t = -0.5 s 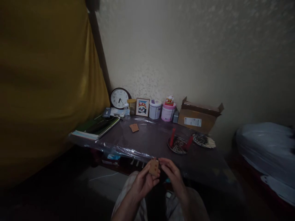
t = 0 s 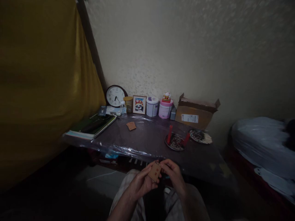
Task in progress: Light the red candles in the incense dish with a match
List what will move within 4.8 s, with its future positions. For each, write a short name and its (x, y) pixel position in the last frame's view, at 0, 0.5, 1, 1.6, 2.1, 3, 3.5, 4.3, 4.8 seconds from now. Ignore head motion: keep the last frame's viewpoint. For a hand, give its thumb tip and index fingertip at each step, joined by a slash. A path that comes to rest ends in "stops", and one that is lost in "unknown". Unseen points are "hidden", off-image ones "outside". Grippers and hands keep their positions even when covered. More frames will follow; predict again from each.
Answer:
brown cardboard matchbox: (155, 173) (154, 172) (154, 177) (154, 180) (154, 175) (154, 167) stops
left hand: (152, 167)/(158, 162) (152, 168)/(158, 166) (152, 172)/(158, 174) (153, 176)/(161, 168) unknown
right hand: (161, 163)/(160, 167) (160, 164)/(159, 166) (159, 170)/(156, 172) (161, 173)/(161, 177) (164, 170)/(164, 173) (161, 170)/(161, 172) (159, 171)/(159, 173) (161, 168)/(160, 170) (161, 168)/(160, 170)

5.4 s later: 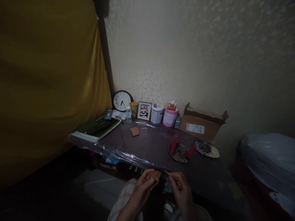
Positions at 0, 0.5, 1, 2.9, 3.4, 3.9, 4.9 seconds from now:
brown cardboard matchbox: (156, 177) (155, 176) (156, 178) hidden (154, 187) (159, 174) (159, 169)
wooden match: (167, 173) (163, 176) (163, 177) hidden (170, 181) (171, 171) (168, 168)
right hand: (171, 177)/(169, 177) (168, 180)/(165, 180) (166, 179)/(164, 179) (184, 201)/(185, 193) (175, 182)/(172, 181) (178, 173)/(174, 173) (174, 177)/(169, 173)

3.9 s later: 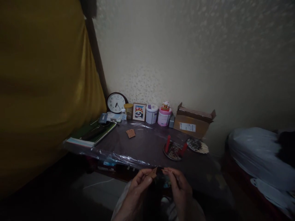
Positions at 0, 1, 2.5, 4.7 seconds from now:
brown cardboard matchbox: (153, 174) (153, 169) (153, 170) (147, 170)
wooden match: (163, 170) (161, 168) (158, 169) (177, 158)
left hand: (151, 178)/(152, 172) (151, 173)/(151, 170) (150, 172)/(151, 169) (143, 172)/(144, 169)
right hand: (170, 172)/(166, 172) (166, 175)/(162, 173) (162, 175)/(160, 172) (183, 160)/(181, 161)

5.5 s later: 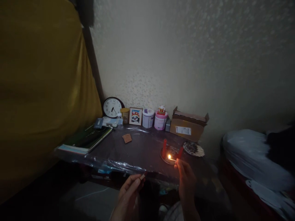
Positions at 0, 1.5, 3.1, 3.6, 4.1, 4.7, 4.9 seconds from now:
wooden match: (173, 160) (170, 159) (171, 158) (172, 154) (178, 142) (175, 140) (173, 140)
right hand: (178, 161)/(176, 162) (175, 162)/(174, 163) (176, 163)/(176, 164) (176, 157)/(176, 158) (183, 146)/(182, 146) (179, 143)/(179, 144) (177, 142)/(177, 144)

